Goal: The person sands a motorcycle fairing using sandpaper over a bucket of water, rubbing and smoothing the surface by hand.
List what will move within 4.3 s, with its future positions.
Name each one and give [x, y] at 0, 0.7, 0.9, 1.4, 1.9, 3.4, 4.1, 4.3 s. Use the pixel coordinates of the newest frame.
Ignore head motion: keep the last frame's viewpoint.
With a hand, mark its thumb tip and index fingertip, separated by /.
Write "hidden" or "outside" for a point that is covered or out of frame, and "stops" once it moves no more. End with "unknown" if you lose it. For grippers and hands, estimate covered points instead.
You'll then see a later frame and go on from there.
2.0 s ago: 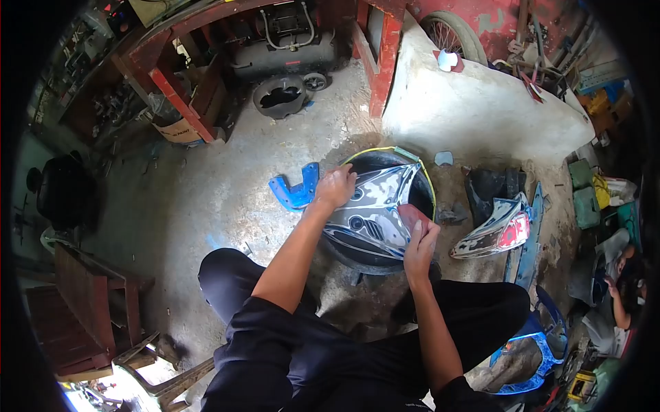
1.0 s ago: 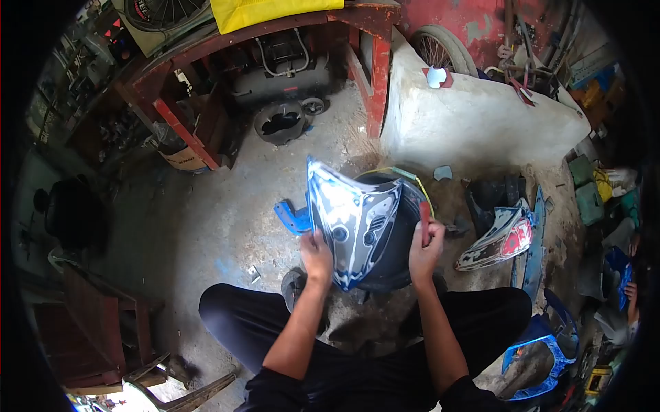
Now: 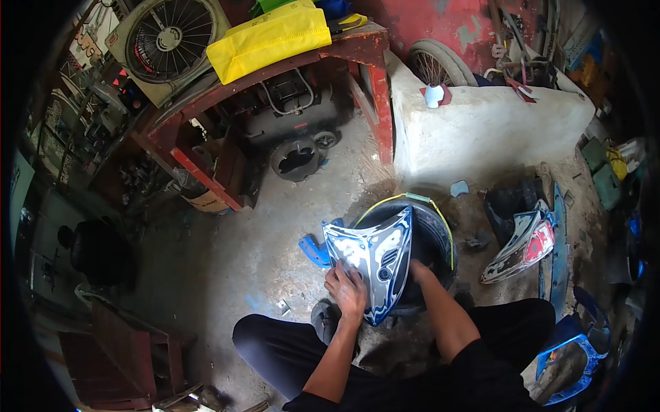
red folded sandpaper: [407, 247] [367, 248] [387, 239] [371, 248] [397, 227] [409, 214] stops
left hand: [354, 271]/[339, 262] [357, 265]/[340, 256] [356, 265]/[339, 257] [356, 264]/[340, 256] [357, 265]/[340, 256] [376, 264]/[356, 247] unknown
right hand: [400, 260]/[398, 263] [368, 265]/[362, 255] [381, 253]/[378, 239] [378, 263]/[371, 249] [390, 244]/[398, 223] [395, 224]/[408, 207] [401, 225]/[407, 213] [402, 224]/[406, 213]

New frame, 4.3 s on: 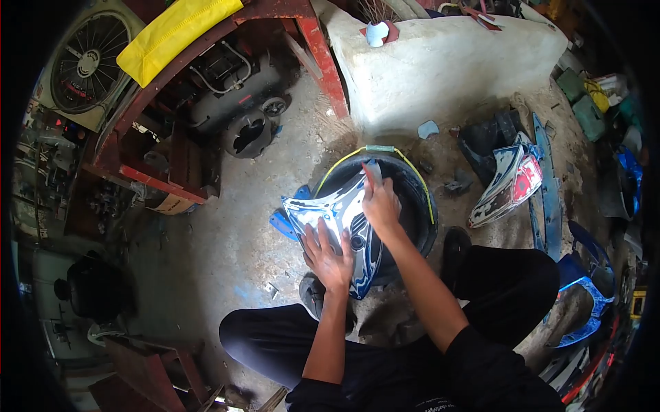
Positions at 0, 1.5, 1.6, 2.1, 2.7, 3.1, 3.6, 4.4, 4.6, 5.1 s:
blue and white sanded motorcycle fairing: [341, 229] [342, 229] [342, 229] [340, 229] [341, 230] [341, 229] [341, 229] [353, 219] stops
red folded sandpaper: [372, 175] [373, 169] [374, 168] [368, 183] [373, 165] [375, 166] [369, 166] [390, 160] [385, 166] [385, 159]
left hand: [345, 234]/[319, 220] [345, 236]/[318, 222] [345, 235]/[318, 220] [345, 234]/[318, 219] [345, 235]/[319, 220] [344, 235]/[319, 221] [344, 235]/[317, 221] [355, 224]/[328, 207] stops
right hand: [366, 182]/[369, 169] [367, 177]/[372, 165] [368, 175]/[372, 163] [362, 192]/[366, 178] [368, 172]/[371, 162] [373, 170]/[376, 173] [369, 169]/[372, 176] [387, 165]/[389, 170] [388, 172]/[392, 178] [383, 165]/[387, 171]

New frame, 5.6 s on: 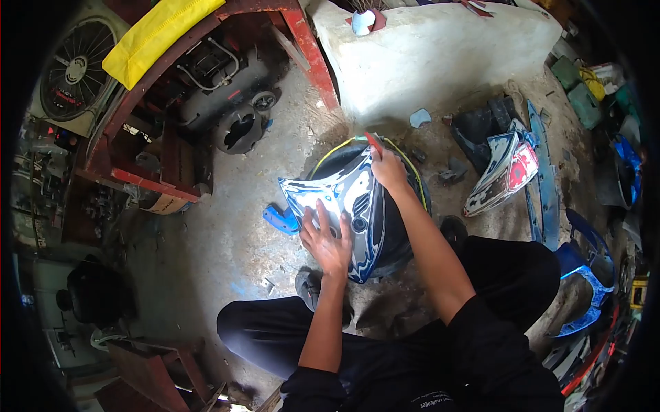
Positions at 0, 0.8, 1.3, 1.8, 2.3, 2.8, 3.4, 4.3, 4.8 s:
red folded sandpaper: [373, 144] [372, 159] [371, 150] [368, 168] [361, 182] [359, 179] [353, 172] [357, 162] [361, 160]
right hand: [372, 146]/[377, 154] [371, 166]/[379, 177] [368, 159]/[376, 159] [364, 175]/[367, 165] [359, 192]/[359, 179] [356, 196]/[356, 179] [358, 185]/[350, 174] [364, 172]/[356, 166] [366, 168]/[357, 165]

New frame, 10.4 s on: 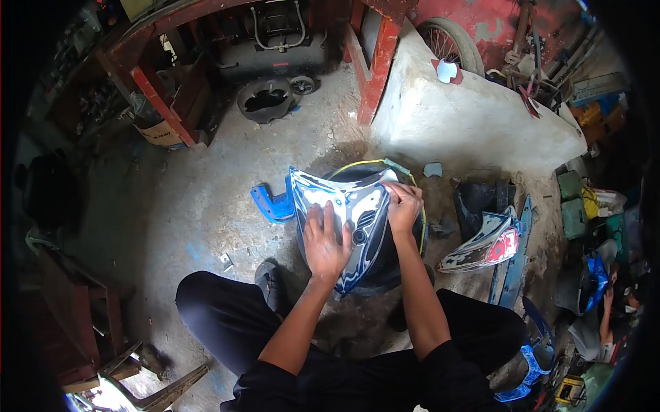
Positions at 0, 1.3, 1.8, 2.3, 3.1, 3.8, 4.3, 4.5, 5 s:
red folded sandpaper: [389, 180] [384, 182] [383, 186] [389, 187] [389, 186] [381, 197] [378, 203] [387, 189] [382, 192]
right hand: [394, 191]/[389, 183] [389, 190]/[383, 184] [386, 196]/[382, 187] [386, 192]/[387, 186] [388, 191]/[390, 189] [387, 200]/[387, 193] [370, 209]/[376, 196] [375, 195]/[384, 183] [375, 200]/[382, 188]

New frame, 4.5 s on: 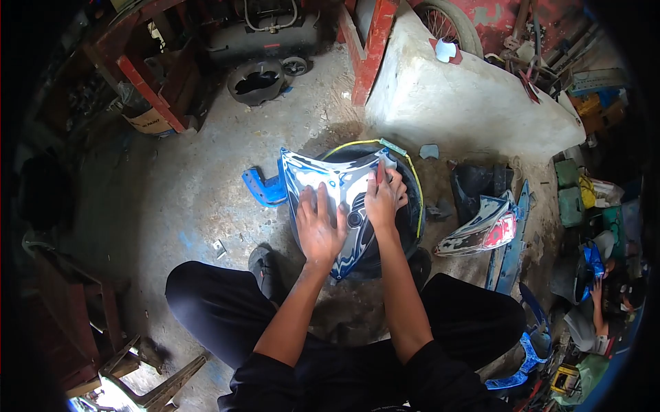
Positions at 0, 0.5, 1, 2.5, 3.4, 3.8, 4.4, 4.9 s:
red folded sandpaper: [383, 170] [378, 173] [382, 177] [380, 188] [386, 181] [384, 175] [375, 186] [371, 190]
right hand: [371, 176]/[380, 164] [370, 182]/[377, 170] [372, 184]/[379, 171] [367, 194]/[373, 181] [374, 187]/[380, 177] [374, 178]/[378, 170] [366, 191]/[371, 177] [362, 196]/[366, 182]

